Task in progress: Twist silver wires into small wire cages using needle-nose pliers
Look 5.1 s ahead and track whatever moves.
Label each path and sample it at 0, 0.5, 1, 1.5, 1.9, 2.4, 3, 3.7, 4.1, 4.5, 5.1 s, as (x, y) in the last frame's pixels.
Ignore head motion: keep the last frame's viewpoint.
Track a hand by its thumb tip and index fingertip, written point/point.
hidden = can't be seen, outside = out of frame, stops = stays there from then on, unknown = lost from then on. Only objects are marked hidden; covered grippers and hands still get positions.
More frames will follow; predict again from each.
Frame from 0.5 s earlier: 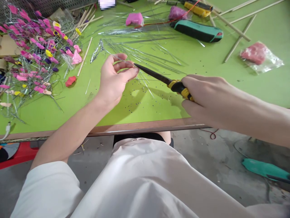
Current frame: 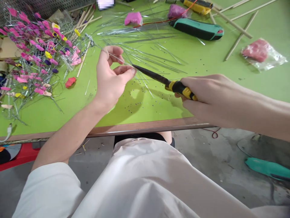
yellow and black needle-nose pliers: (173, 85) (171, 87) (168, 92) (169, 93) (169, 85) (169, 88) (171, 88) (171, 90) (172, 89) (173, 92) (173, 95)
silver wire cage with stem: (90, 44) (90, 46) (91, 48) (93, 49) (93, 60) (96, 56) (97, 51) (100, 50) (98, 51) (98, 48) (95, 48)
left hand: (140, 68)/(122, 55) (134, 72)/(119, 61) (132, 78)/(119, 65) (130, 79)/(117, 66) (133, 74)/(121, 64) (132, 77)/(125, 62) (130, 79)/(123, 63) (131, 82)/(125, 67) (131, 80)/(124, 67) (131, 81)/(124, 66) (133, 81)/(120, 67)
right hand: (187, 100)/(195, 99) (186, 101)/(192, 99) (181, 105)/(180, 106) (180, 106)/(176, 106) (183, 97)/(184, 97) (180, 98)/(186, 98) (185, 100)/(189, 101) (184, 104)/(190, 102) (185, 102)/(189, 102) (186, 104)/(192, 103) (184, 110)/(183, 112)

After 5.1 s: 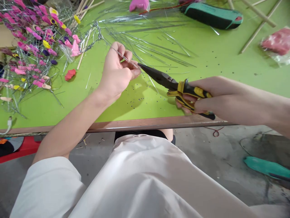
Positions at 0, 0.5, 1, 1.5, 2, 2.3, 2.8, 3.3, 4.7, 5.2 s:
yellow and black needle-nose pliers: (179, 90) (183, 90) (185, 91) (180, 90) (186, 85) (189, 83) (187, 85) (185, 85) (169, 54) (151, 59)
silver wire cage with stem: (96, 35) (92, 33) (93, 34) (92, 41) (93, 44) (89, 41) (91, 48) (98, 49) (109, 37) (101, 33)
left hand: (136, 74)/(124, 58) (137, 71)/(121, 55) (139, 72)/(123, 57) (137, 55)/(131, 52) (137, 56)/(128, 54) (136, 55)/(126, 52) (135, 53)/(125, 53) (136, 56)/(127, 54) (149, 70)/(134, 54) (147, 67)/(135, 55)
right hand: (190, 107)/(189, 109) (201, 111)/(199, 105) (209, 114)/(197, 99) (190, 112)/(189, 111) (195, 108)/(199, 106) (202, 108)/(204, 96) (198, 109)/(195, 102) (198, 109)/(195, 104) (149, 73)/(170, 81) (141, 74)/(148, 79)

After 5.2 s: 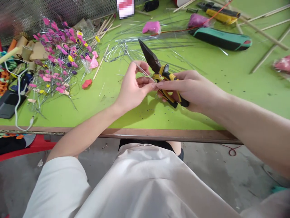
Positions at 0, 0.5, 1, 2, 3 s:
yellow and black needle-nose pliers: (163, 74) (164, 73) (164, 71) (170, 63) (169, 62)
silver wire cage with stem: (120, 51) (126, 49) (122, 53) (124, 53) (127, 67)
left hand: (158, 80)/(148, 69) (157, 85)/(151, 69) (157, 79)/(151, 71) (156, 78)/(152, 73) (160, 98)/(151, 88)
right hand: (152, 86)/(159, 91) (155, 87)/(159, 91) (152, 83)/(158, 86) (158, 79)/(165, 82) (162, 81)/(173, 85)

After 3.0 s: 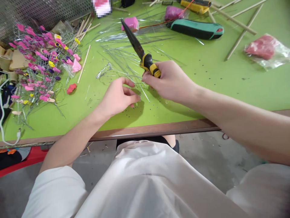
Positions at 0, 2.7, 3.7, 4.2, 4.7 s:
yellow and black needle-nose pliers: (146, 61) (201, 39) (196, 43) (193, 46) (191, 48)
silver wire cage with stem: (106, 70) (138, 69) (138, 80) stops
left hand: (144, 97)/(133, 88) (168, 88)/(166, 89) (146, 108)/(153, 112) (146, 110)/(153, 111) (145, 106)/(149, 108)
right hand: (143, 80)/(153, 83) (185, 60)/(198, 60) (181, 63)/(192, 67) (181, 65)/(190, 70) (180, 66)/(188, 70)

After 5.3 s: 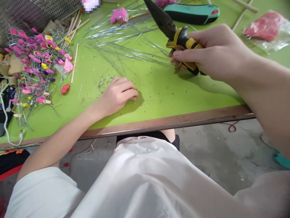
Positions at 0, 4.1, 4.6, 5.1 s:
yellow and black needle-nose pliers: (178, 39) (172, 44) stops
silver wire cage with stem: (106, 84) (86, 97) stops
right hand: (172, 58)/(174, 63) (163, 55)/(172, 71) (164, 56)/(175, 71) (164, 55)/(173, 71)

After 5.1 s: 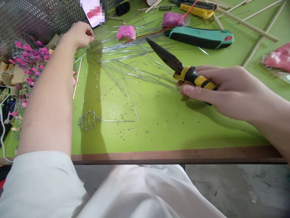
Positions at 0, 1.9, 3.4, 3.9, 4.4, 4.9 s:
yellow and black needle-nose pliers: (186, 74) (185, 72) (182, 78) (134, 91) (131, 97) (133, 90)
silver wire cage with stem: (91, 120) (91, 120) (91, 120) (94, 120) (97, 115) (98, 117)
left hand: (94, 46)/(95, 40) (115, 115)/(121, 111) (127, 109)/(132, 105) (131, 111)/(134, 112) (126, 110)/(133, 116) (133, 115)/(137, 119)
right hand: (180, 90)/(184, 96) (178, 87)/(185, 93) (166, 95)/(175, 99) (137, 104)/(147, 110) (137, 109)/(146, 113) (139, 104)/(145, 106)

